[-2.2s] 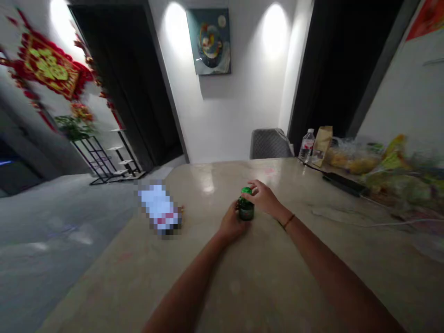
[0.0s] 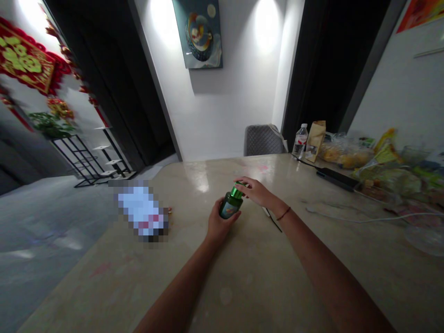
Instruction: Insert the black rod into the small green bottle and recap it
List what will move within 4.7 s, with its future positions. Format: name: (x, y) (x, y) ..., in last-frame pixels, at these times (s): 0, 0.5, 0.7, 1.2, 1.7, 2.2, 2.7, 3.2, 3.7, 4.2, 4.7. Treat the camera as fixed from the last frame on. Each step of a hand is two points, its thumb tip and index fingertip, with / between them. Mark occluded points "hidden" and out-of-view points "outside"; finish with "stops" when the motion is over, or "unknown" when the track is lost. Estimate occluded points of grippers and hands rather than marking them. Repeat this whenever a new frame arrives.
right hand: (236, 186)/(233, 182) (238, 197)/(236, 189) (233, 196)/(235, 186) (238, 198)/(239, 183) (234, 187)/(241, 176) (236, 188)/(241, 178) (238, 191)/(240, 177) (237, 189)/(242, 184) (240, 181)/(245, 190) (239, 184)/(238, 184) (236, 189)/(241, 179)

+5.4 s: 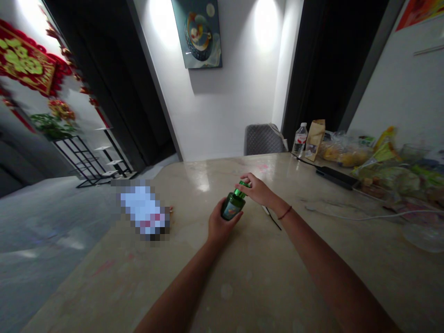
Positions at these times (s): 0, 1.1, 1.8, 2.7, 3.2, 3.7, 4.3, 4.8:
right hand: (237, 186)/(239, 180) (239, 189)/(242, 176) (240, 184)/(241, 181) (237, 190)/(240, 185) (241, 195)/(241, 187) (243, 198)/(243, 189) (240, 187)/(247, 191) (246, 196)/(243, 188)

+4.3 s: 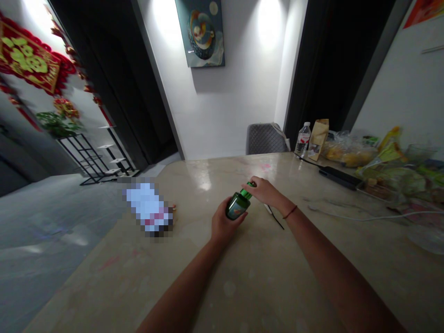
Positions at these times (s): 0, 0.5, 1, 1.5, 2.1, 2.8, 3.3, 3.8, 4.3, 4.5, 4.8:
right hand: (243, 185)/(250, 190) (249, 194)/(246, 187) (241, 184)/(249, 185) (244, 186)/(247, 187) (243, 186)/(241, 180) (242, 187)/(245, 186) (245, 189)/(243, 182) (243, 188)/(246, 185) (246, 192)/(245, 184) (243, 184)/(246, 185) (243, 185)/(248, 187)

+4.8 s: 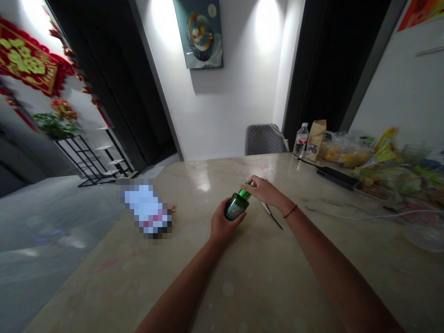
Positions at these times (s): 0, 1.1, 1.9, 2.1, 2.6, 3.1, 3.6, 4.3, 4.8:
shiny green bottle cap: (246, 192) (251, 186) (259, 191) (259, 189) (264, 183) (268, 189) (277, 194) (273, 192) (271, 192)
right hand: (242, 186)/(247, 187) (252, 185)/(253, 182) (260, 195)/(262, 189) (260, 195)/(259, 184) (264, 187)/(264, 181) (268, 194)/(269, 188) (277, 202)/(276, 197) (270, 197)/(272, 189) (266, 191)/(265, 182)

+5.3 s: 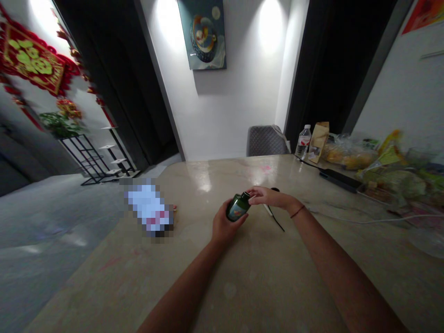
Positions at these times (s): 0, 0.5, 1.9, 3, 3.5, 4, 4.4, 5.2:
short white stick: (267, 210) (267, 210) (267, 210) (255, 188) (250, 181) (246, 190) stops
left hand: (246, 215)/(235, 200) (245, 215)/(234, 199) (236, 214)/(237, 202) (237, 217)/(241, 216) stops
right hand: (249, 203)/(244, 197) (240, 210)/(241, 202) (247, 198)/(246, 191) (262, 188)/(262, 188) (254, 174)/(254, 173) (246, 188)/(246, 188) (246, 190)/(245, 190) (263, 193)/(263, 194)

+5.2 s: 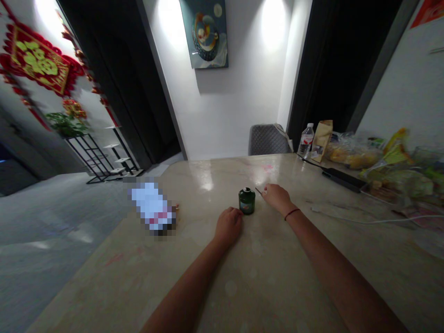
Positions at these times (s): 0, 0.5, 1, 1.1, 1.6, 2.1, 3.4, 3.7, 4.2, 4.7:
thin black rod: (259, 191) (260, 199) (276, 222) (274, 219) (264, 190) (274, 169) (261, 171) (258, 176) (255, 174) (255, 174)
right hand: (264, 192)/(264, 193) (265, 202)/(265, 200) (260, 207)/(262, 210) (260, 202)/(261, 207) (267, 177)/(266, 172) (279, 165)/(283, 165) (257, 173)/(259, 172) (252, 180)/(253, 178) (249, 193)/(247, 184) (247, 209)/(243, 192)

